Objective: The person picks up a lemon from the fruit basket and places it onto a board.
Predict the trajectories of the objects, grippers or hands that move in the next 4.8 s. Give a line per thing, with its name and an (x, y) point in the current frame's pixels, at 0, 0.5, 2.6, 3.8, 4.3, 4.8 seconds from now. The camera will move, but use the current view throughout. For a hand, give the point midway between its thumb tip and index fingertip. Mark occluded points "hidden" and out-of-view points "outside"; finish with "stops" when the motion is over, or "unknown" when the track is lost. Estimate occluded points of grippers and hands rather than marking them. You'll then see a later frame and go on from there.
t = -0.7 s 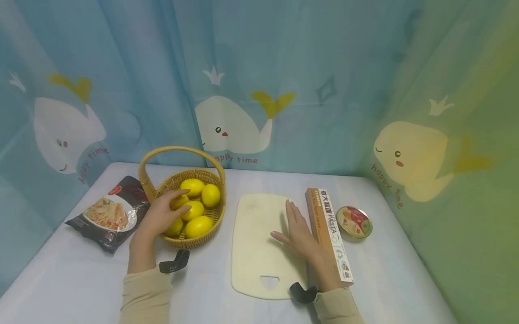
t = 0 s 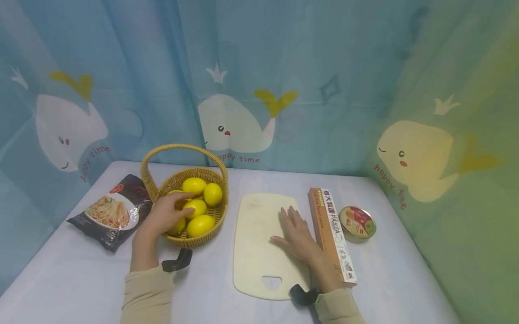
right hand: (287, 223) (286, 226) (289, 230) (291, 233) stops

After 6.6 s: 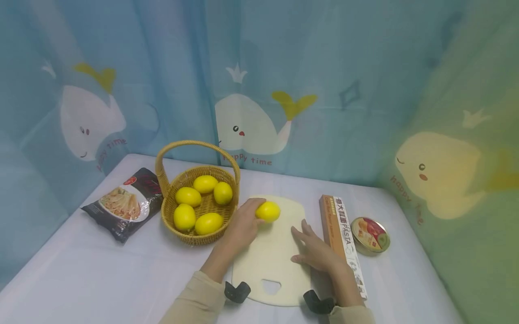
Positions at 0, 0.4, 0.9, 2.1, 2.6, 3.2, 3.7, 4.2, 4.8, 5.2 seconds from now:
yellow lemon: (209, 223) (209, 223) (209, 223) (209, 223) (209, 223) (210, 224) (214, 214) (219, 211) stops
left hand: (274, 210) (270, 211) (270, 210) (274, 201) (231, 200) (224, 222) (225, 211) (233, 209) stops

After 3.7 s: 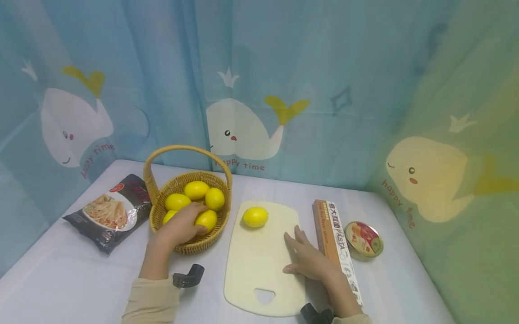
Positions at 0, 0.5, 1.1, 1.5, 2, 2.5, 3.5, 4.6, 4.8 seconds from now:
yellow lemon: (205, 221) (210, 218) (211, 220) (211, 219) (212, 220) (212, 219) (212, 219) (210, 214) (215, 213)
left hand: (217, 217) (225, 215) (227, 216) (226, 217) (226, 217) (227, 216) (228, 217) (225, 214) (229, 213)

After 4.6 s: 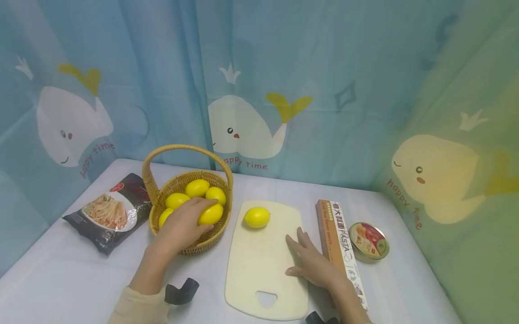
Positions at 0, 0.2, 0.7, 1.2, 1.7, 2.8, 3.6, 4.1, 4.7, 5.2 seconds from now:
yellow lemon: (210, 214) (215, 214) (240, 230) (251, 237) (253, 239) stops
yellow lemon: (169, 220) (169, 220) (169, 220) (169, 220) (169, 220) (169, 220) (169, 220) (172, 225) (179, 225) (188, 226)
left hand: (226, 214) (230, 214) (254, 230) (263, 237) (264, 239) (262, 239) (256, 231) (188, 215) (189, 221) (202, 219)

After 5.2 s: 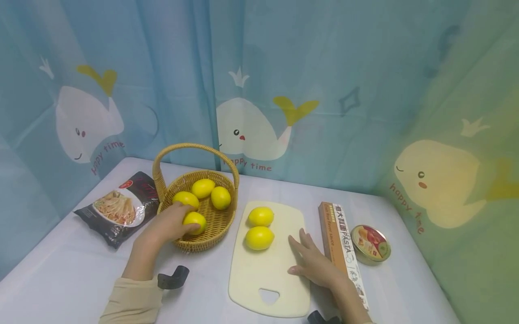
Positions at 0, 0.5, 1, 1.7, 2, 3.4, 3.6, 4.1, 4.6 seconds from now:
yellow lemon: (194, 223) (194, 226) (199, 224) (206, 224) (206, 223) (244, 243) (249, 255) (252, 266) (251, 265)
left hand: (207, 217) (207, 222) (210, 222) (217, 221) (218, 220) (255, 245) (261, 255) (263, 269) (264, 266)

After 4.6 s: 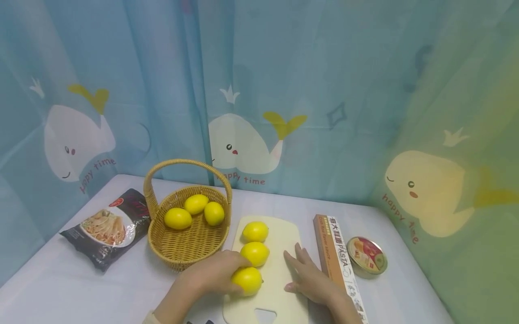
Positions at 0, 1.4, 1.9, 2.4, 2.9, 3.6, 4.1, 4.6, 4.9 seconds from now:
left hand: (259, 282) (257, 279) (257, 280) (255, 278) (253, 277) (216, 226) (201, 213) (198, 216) (197, 217)

